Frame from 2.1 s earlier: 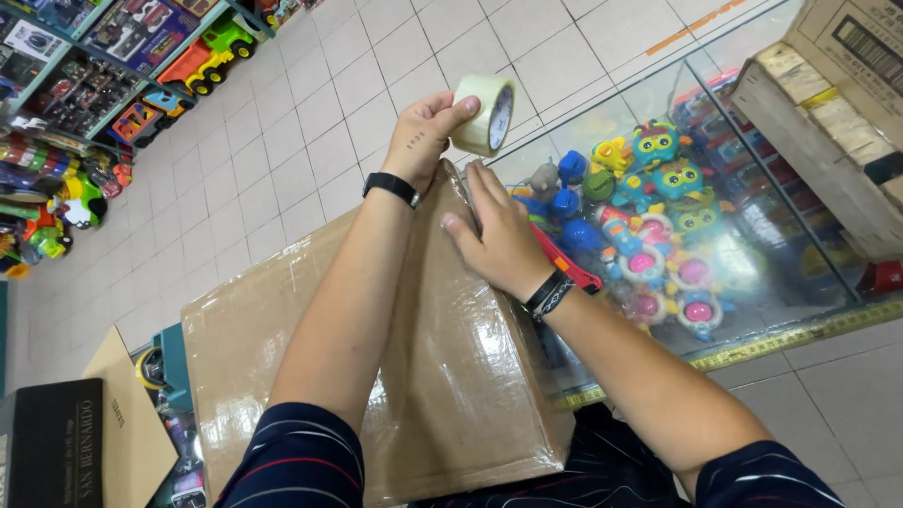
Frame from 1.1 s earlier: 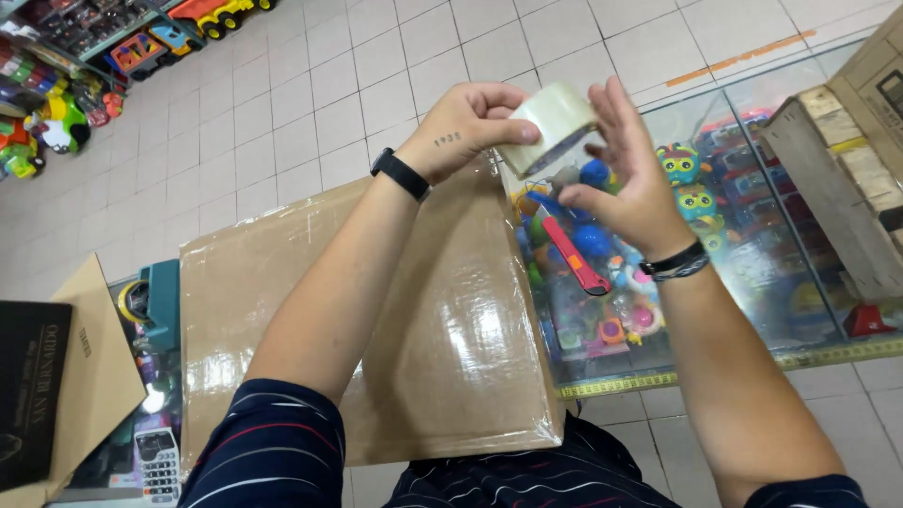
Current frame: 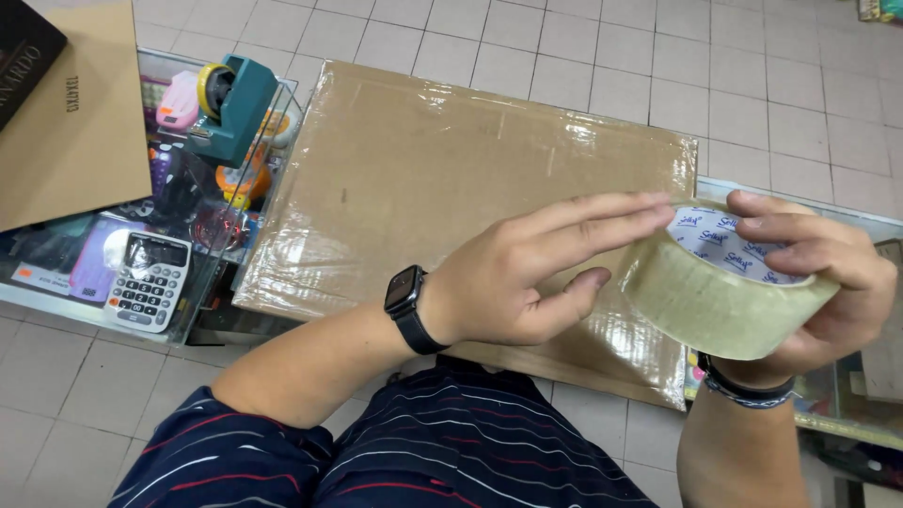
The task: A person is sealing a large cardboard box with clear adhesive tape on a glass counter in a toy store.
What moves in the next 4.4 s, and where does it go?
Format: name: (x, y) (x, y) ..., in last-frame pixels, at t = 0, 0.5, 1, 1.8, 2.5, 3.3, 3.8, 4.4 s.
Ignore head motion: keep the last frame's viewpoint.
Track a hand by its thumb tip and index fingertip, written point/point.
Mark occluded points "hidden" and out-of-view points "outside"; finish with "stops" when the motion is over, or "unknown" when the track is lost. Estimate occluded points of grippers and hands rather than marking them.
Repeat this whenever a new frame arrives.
roll of clear packing tape: (724, 279) (615, 263) (596, 272) (591, 291) (591, 292) (564, 283) (560, 277) (500, 270)
left hand: (601, 269)/(658, 225) (489, 243)/(504, 184) (482, 255)/(492, 232) (482, 248)/(483, 247) (482, 267)/(483, 269) (474, 254)/(459, 244) (479, 272)/(450, 283) (420, 287)/(389, 299)
right hand: (734, 299)/(784, 255) (620, 270)/(670, 241) (600, 272)/(643, 239) (604, 262)/(635, 265) (614, 251)/(631, 264) (568, 260)/(628, 260) (587, 216)/(615, 253) (537, 213)/(554, 241)

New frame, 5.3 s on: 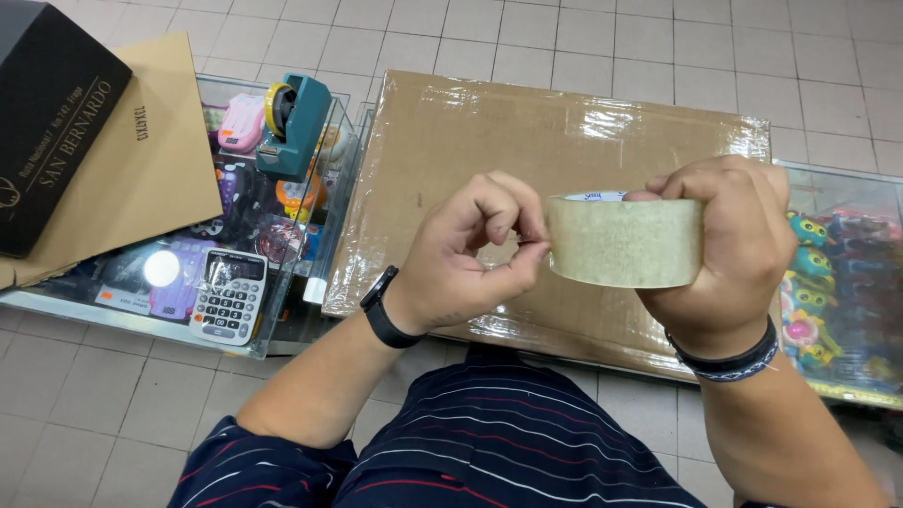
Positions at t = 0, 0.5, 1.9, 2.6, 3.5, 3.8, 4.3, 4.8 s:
roll of clear packing tape: (624, 240) (599, 197) (642, 350) (856, 486) (551, 472) (325, 449) (272, 416) (241, 412)
left hand: (540, 250)/(495, 243) (491, 247)/(481, 207) (563, 286)/(561, 255) (890, 384)/outside (502, 458)/(518, 458) (267, 388)/(259, 377) (249, 338)/(253, 325) (244, 333)/(259, 329)
right hand: (635, 190)/(665, 212) (601, 187)/(652, 180) (610, 407)/(645, 306) (840, 498)/(857, 456) outside/(553, 497) (320, 480)/(325, 458) (261, 434)/(269, 424) (229, 436)/(235, 418)

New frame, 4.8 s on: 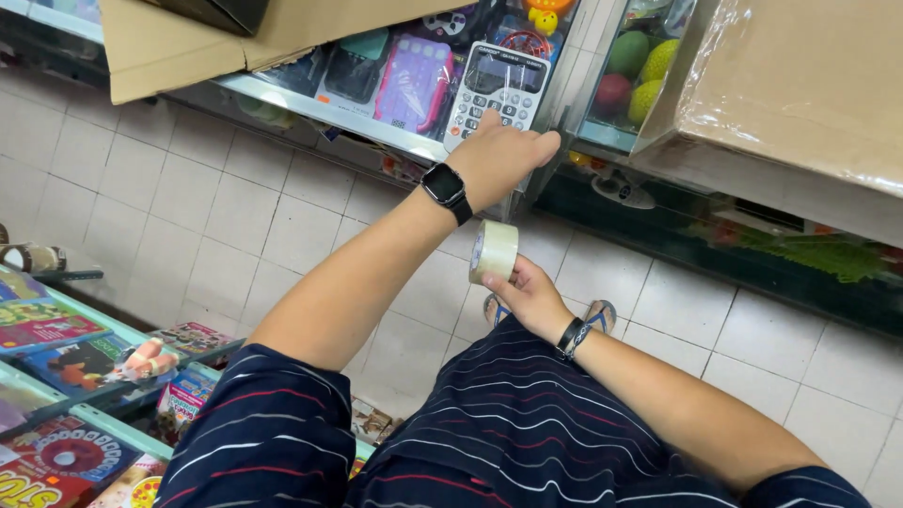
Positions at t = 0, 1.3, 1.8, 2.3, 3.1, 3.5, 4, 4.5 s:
roll of clear packing tape: (494, 253) (502, 250) (499, 257) (512, 255) (500, 248) (499, 250) (478, 265) (484, 289)
red box cutter: hidden hidden hidden hidden (527, 232) (516, 232) (602, 252) (682, 346)
left hand: (513, 164)/(538, 162) (495, 248)/(495, 216) (483, 237)/(489, 221) (498, 217)/(496, 212) (493, 227)/(496, 227) (493, 227)/(495, 227) (479, 246)/(481, 246) (484, 275)/(490, 272)
right hand: (484, 274)/(483, 257) outside outside unknown

